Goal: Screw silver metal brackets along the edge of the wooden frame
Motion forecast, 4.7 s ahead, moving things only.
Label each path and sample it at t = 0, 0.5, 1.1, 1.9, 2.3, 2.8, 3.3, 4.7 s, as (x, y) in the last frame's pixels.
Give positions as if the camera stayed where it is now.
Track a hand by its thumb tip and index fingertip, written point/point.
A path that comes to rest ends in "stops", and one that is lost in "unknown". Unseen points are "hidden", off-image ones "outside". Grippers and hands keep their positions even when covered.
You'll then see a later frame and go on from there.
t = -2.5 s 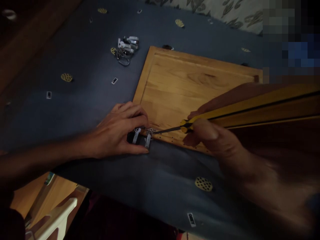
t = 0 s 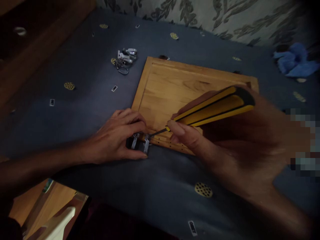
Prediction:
yellow and black screwdriver: (207, 111) (191, 122) (192, 123) (199, 114) (201, 113) (191, 126) hidden (193, 126)
left hand: (146, 153)/(146, 137) (147, 153)/(147, 137) (148, 154)/(148, 137) (146, 152)/(144, 138) (146, 153)/(145, 136) (147, 153)/(146, 137) (146, 153)/(147, 136) (146, 153)/(153, 123)
right hand: (164, 120)/(184, 127) (155, 134)/(166, 135) (158, 133)/(173, 114) (170, 125)/(198, 134) (164, 124)/(185, 127) (157, 136)/(171, 117) (182, 118)/(199, 131) (161, 131)/(171, 138)

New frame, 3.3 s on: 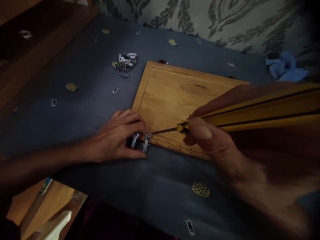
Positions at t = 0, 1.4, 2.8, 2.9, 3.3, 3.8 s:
yellow and black screwdriver: (245, 113) (189, 125) (192, 132) (189, 140) (183, 132) (205, 120)
left hand: (145, 153)/(146, 137) (145, 153)/(152, 124) stops
right hand: (178, 117)/(194, 130) (159, 130)/(169, 136) (152, 134)/(169, 134) (150, 141)/(171, 134) (152, 139)/(160, 131) (166, 120)/(183, 122)

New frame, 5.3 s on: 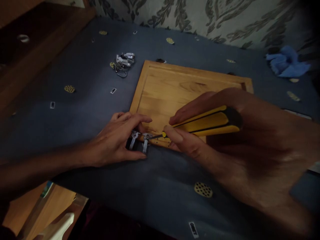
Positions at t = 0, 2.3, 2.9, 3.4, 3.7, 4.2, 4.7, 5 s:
yellow and black screwdriver: (202, 123) (187, 137) (190, 128) (216, 120) (199, 121) (184, 126) (237, 113) (201, 121)
right hand: (162, 125)/(178, 133) (162, 138)/(158, 128) (159, 135)/(168, 131) (176, 116)/(193, 126) (167, 116)/(183, 126) (165, 138)/(162, 116) (160, 120)/(179, 128) (165, 122)/(185, 130)

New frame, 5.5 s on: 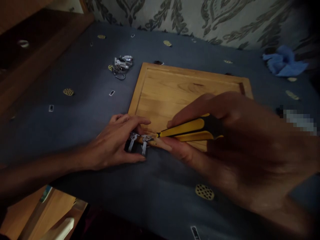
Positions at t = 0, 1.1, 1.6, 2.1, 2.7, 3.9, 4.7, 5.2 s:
yellow and black screwdriver: hidden (198, 114) (190, 118) (190, 119) (191, 118) (189, 121) (211, 118) (193, 125)
left hand: (142, 149)/(150, 125) (142, 151)/(149, 128) (143, 152)/(150, 126) (137, 156)/(144, 116) (135, 156)/(143, 121) (147, 163)/(153, 129) (145, 152)/(150, 129) (147, 154)/(151, 128)

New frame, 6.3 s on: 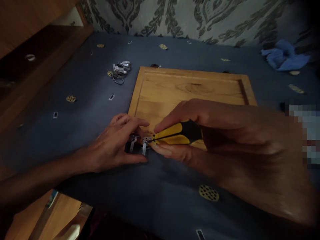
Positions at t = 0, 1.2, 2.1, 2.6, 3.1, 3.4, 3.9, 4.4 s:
yellow and black screwdriver: (176, 135) (178, 133) (174, 138) (173, 133) (214, 105) (185, 115) (177, 122) (175, 125)
right hand: (158, 137)/(151, 127) (149, 137)/(164, 133) (148, 149)/(152, 139) (152, 143)/(147, 135) (169, 118)/(179, 120) (156, 127)/(168, 132) (153, 130)/(164, 136) (153, 138)/(146, 136)

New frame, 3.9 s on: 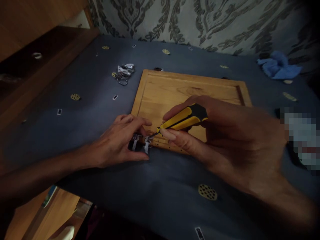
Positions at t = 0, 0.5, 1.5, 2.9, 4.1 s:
yellow and black screwdriver: (181, 120) (180, 123) (188, 115) (179, 132) (175, 132)
right hand: (158, 127)/(169, 133) (157, 135)/(152, 133) (158, 123)/(186, 133) (151, 143)/(155, 139) (150, 138)/(164, 142)

